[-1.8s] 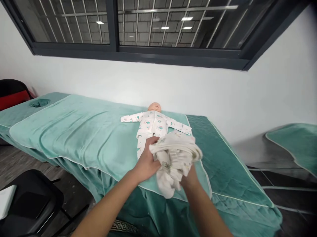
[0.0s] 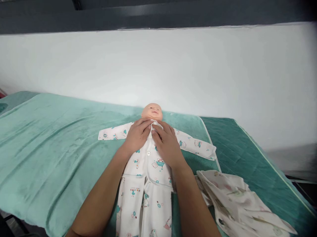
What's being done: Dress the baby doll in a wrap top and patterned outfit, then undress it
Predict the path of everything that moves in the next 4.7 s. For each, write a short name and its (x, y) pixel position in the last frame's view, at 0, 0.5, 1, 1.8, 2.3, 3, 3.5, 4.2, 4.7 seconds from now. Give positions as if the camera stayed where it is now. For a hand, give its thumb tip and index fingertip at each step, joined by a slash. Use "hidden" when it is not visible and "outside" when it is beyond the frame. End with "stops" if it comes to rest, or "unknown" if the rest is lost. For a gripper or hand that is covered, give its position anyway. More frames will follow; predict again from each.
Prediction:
left hand: (150, 126)/(156, 123) (150, 127)/(157, 123) (150, 127)/(156, 123) (150, 130)/(153, 130) (147, 140)/(153, 135) (149, 139)/(151, 138) (150, 139)/(150, 139) (149, 154)/(149, 155) (148, 158)/(147, 160)
right hand: (154, 132)/(149, 127) (154, 131)/(155, 123) (154, 130)/(155, 123) (156, 131)/(155, 124) (155, 149)/(152, 142) (151, 151)/(146, 141) (151, 150)/(148, 142) (155, 150)/(155, 151) (152, 152)/(150, 156)

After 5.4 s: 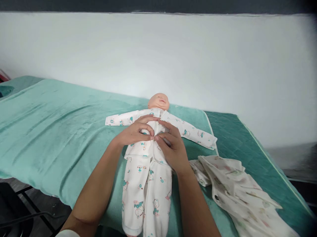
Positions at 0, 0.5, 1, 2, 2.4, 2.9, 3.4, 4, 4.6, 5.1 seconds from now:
baby doll: (154, 138) (154, 138) (154, 138) (154, 138) (154, 138) (154, 138) (154, 138) (152, 135) (161, 135) (156, 137)
white baby top with teal print: (154, 135) (154, 135) (174, 133) (179, 134) (180, 138) (179, 142) (180, 144) (133, 134) (133, 137) (131, 136)
left hand: (156, 138)/(154, 140) (157, 140)/(157, 139) (136, 114)/(135, 115) (125, 113)/(125, 115) (138, 117)/(143, 113) (132, 114)/(137, 112) (129, 115)/(133, 111) (128, 115)/(132, 112) (124, 118)/(131, 114) (130, 120)/(132, 112)
right hand: (157, 137)/(154, 140) (154, 137)/(157, 140) (187, 129)/(186, 132) (186, 125)/(187, 125) (177, 127)/(172, 117) (178, 123)/(172, 119) (163, 113)/(158, 110) (131, 120)/(133, 119) (148, 113)/(145, 114) (136, 119)/(135, 117)

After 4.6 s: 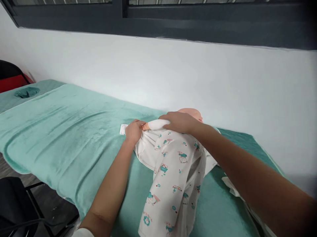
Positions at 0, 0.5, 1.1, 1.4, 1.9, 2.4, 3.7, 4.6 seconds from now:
baby doll: (177, 148) (170, 150) (171, 146) (171, 146) (166, 143) (164, 144) (164, 139) (165, 140)
white baby top with teal print: (146, 146) (145, 146) (147, 145) (200, 156) (202, 159) (201, 159) (206, 157) (200, 158)
left hand: (139, 127)/(146, 124) (144, 129)/(147, 122) (142, 128)/(143, 123) (163, 128)/(168, 124) (200, 142)/(197, 143) (198, 142)/(197, 142) (187, 128)/(192, 127) (189, 136)/(194, 133)
right hand: (165, 126)/(161, 125) (152, 130)/(150, 127) (196, 143)/(195, 134) (206, 143)/(202, 135) (204, 140)/(201, 138) (207, 140)/(202, 138) (221, 147)/(215, 139) (224, 143)/(223, 137)

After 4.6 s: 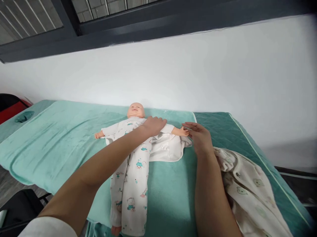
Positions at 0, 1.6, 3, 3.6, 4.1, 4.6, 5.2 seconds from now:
baby doll: (134, 137) (126, 139) stops
white baby top with teal print: (163, 146) (154, 150) stops
white baby pants with teal print: (131, 179) (128, 174) (132, 184) (132, 171) (133, 172) (131, 175) (128, 184)
left hand: (157, 129)/(162, 125) (130, 131)/(128, 128) (120, 157)/(119, 159) (129, 141)/(124, 141) (125, 149)/(123, 152) (124, 150)/(121, 152) (118, 186)/(117, 183)
right hand: (185, 129)/(186, 124) (131, 134)/(138, 128) (147, 151)/(151, 152) (146, 142)/(150, 150) (147, 141)/(153, 147) (140, 159)/(146, 166) (128, 188)/(138, 168)

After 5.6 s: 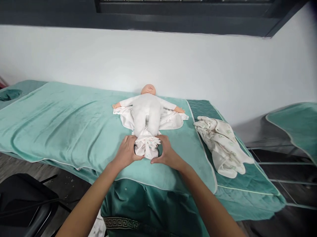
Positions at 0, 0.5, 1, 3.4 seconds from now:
baby doll: (147, 109) (147, 109) (147, 109) (101, 104)
white baby pants with teal print: (147, 145) (145, 154) (154, 163) (122, 132)
left hand: (143, 154)/(140, 142) (137, 156)/(133, 153) (122, 128)/(114, 125) (94, 101)/(98, 106)
right hand: (150, 161)/(154, 137) (157, 157)/(157, 152) (178, 151)/(183, 147) (105, 89)/(113, 86)

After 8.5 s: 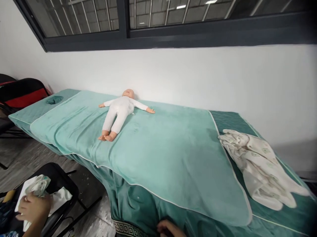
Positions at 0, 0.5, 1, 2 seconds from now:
cream baby outfit with green print: (258, 166) (258, 166) (258, 166) (181, 145)

